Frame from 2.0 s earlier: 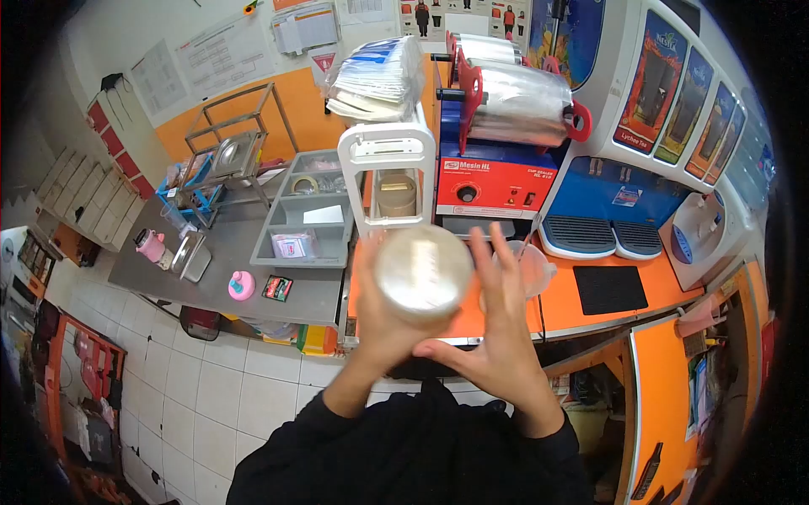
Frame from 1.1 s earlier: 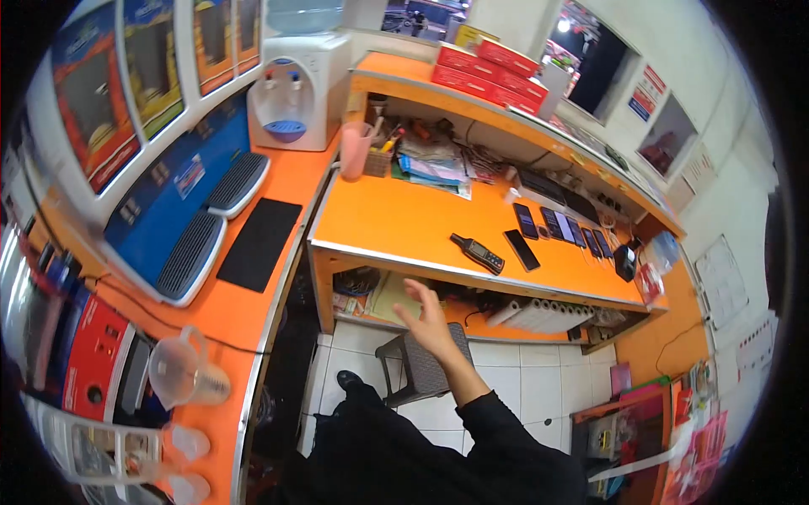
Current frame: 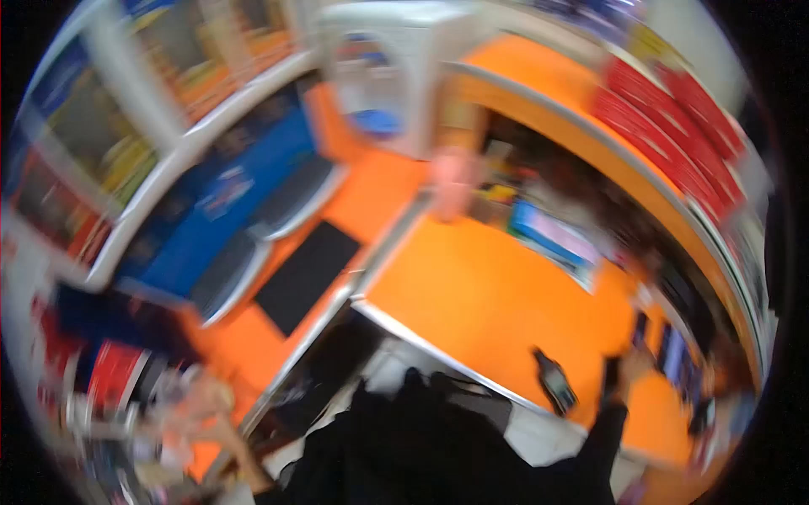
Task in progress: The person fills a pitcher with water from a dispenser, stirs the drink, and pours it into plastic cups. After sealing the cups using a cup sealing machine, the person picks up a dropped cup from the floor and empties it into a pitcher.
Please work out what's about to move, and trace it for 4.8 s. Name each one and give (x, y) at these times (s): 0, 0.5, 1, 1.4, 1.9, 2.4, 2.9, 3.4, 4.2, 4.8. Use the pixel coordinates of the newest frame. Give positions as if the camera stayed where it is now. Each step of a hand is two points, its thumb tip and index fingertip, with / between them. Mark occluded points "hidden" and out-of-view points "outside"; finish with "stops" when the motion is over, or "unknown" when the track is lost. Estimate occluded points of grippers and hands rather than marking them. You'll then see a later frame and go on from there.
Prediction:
clear plastic measuring pitcher: (190, 401) (189, 402) (200, 336) (331, 150) (373, 108) stops
long metal spoon: hidden hidden (175, 283) (343, 123) hidden hidden hidden hidden hidden hidden
left hand: (217, 389)/(170, 411) (210, 395)/(183, 424) (234, 352)/(184, 326) (350, 179)/(301, 141) (390, 119)/(344, 95) (391, 117)/(347, 90) (384, 118)/(342, 92) (382, 115)/(345, 92) (385, 115)/(355, 90) (384, 116)/(355, 91)
right hand: (631, 351)/(637, 349) (581, 236)/(590, 222) (368, 74)/(372, 37) (371, 60)/(372, 3) (375, 46)/(374, 2) stops

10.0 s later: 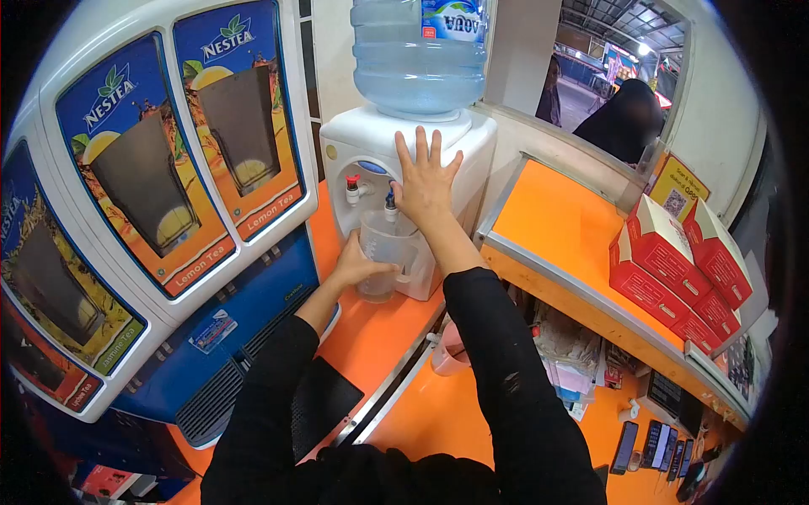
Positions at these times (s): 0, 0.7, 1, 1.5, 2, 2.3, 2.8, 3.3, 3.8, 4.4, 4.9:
clear plastic measuring pitcher: (384, 255) (384, 256) (385, 257) (384, 258) (384, 258) (384, 258) (384, 258) (384, 260) (371, 269) (333, 317) (292, 345)
long metal spoon: hidden hidden hidden hidden hidden hidden hidden hidden (398, 254) (360, 309) (281, 352)
left hand: (396, 268)/(367, 229) (398, 269)/(368, 230) (397, 273)/(366, 232) (398, 272)/(366, 232) (398, 272)/(366, 233) (396, 271)/(366, 232) (398, 272)/(365, 232) (397, 274)/(365, 234) (388, 292)/(352, 252) (350, 353)/(310, 295) (315, 383)/(268, 324)
right hand: (396, 184)/(398, 133) (396, 186)/(399, 132) (395, 186)/(399, 133) (394, 196)/(400, 136) (396, 183)/(399, 133) (396, 181)/(399, 133) (398, 179)/(400, 132) (395, 184)/(401, 131) (382, 203)/(401, 135) (375, 336)/(378, 288) (271, 336)/(282, 326)

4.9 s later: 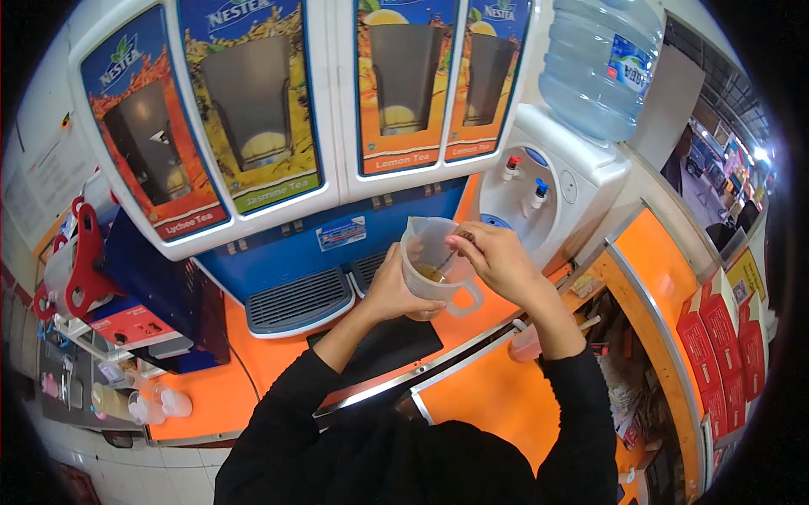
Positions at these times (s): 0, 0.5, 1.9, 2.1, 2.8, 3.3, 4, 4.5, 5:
clear plastic measuring pitcher: (436, 265) (390, 305) (342, 342) stops
long metal spoon: (447, 259) (383, 295) (345, 336) (341, 333) (340, 327) (342, 333) (345, 332) stops
left hand: (441, 305)/(419, 241) (400, 342)/(370, 284) (351, 368)/(323, 307) stops
right hand: (452, 240)/(455, 239) (378, 272)/(387, 280) (341, 330)/(348, 330) (337, 325)/(348, 325) (340, 309)/(350, 317) (341, 323)/(353, 323) (344, 319)/(352, 318) (352, 312)/(357, 311) (354, 323)/(359, 322)

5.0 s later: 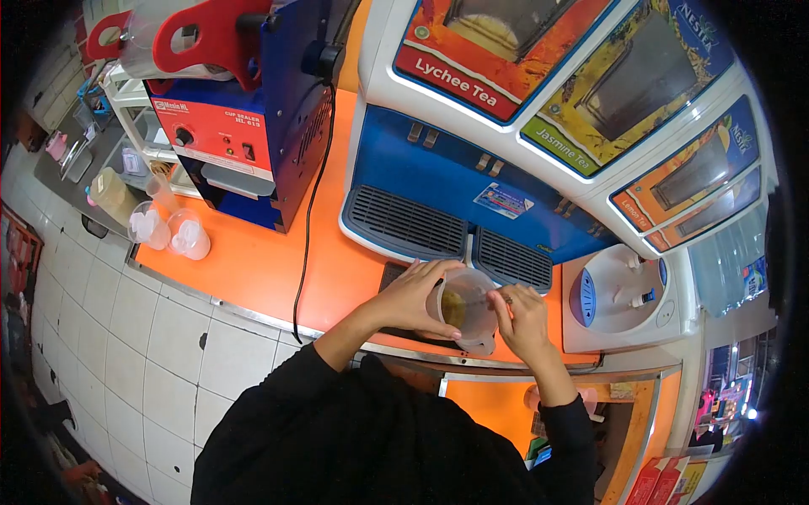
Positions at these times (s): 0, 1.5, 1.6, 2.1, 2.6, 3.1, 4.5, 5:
clear plastic measuring pitcher: (463, 306) (466, 306) (469, 306) (469, 304) (468, 305) (462, 307) (236, 332) (184, 256)
long metal spoon: (477, 299) (475, 305) (474, 308) (465, 313) (481, 303) (484, 307) hidden hidden
left hand: (454, 340)/(462, 265) (457, 341)/(462, 266) (460, 339)/(465, 264) (461, 341)/(462, 266) (458, 346)/(462, 263) (460, 345)/(456, 274) (274, 366)/(199, 311) (188, 302)/(174, 238)
right hand: (489, 303)/(491, 304) (485, 304)/(488, 301) (485, 306)/(487, 303) (480, 317)/(479, 308) (487, 312)/(488, 309) (493, 304)/(497, 301) (479, 246)/(466, 240) (201, 239)/(218, 259)

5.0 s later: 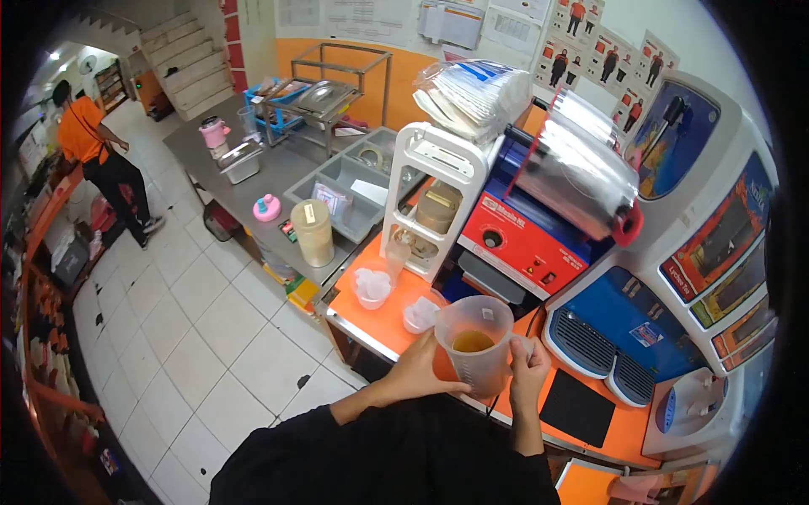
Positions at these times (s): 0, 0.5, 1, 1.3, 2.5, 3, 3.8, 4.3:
clear plastic measuring pitcher: (477, 343) (463, 321) (462, 314) (462, 319) (448, 327) (390, 276) (383, 266) (377, 258)
left hand: (469, 382)/(455, 322) (366, 321)/(363, 322) (346, 362)/(344, 385) (330, 407)/(306, 416) (342, 294)/(348, 257) stops
right hand: (514, 338)/(514, 354) (473, 313)/(497, 330) (470, 309)/(492, 321) (470, 313)/(494, 322) (477, 328)/(479, 352) (398, 275)/(418, 295) (385, 265)/(408, 278) (372, 254)/(402, 266)

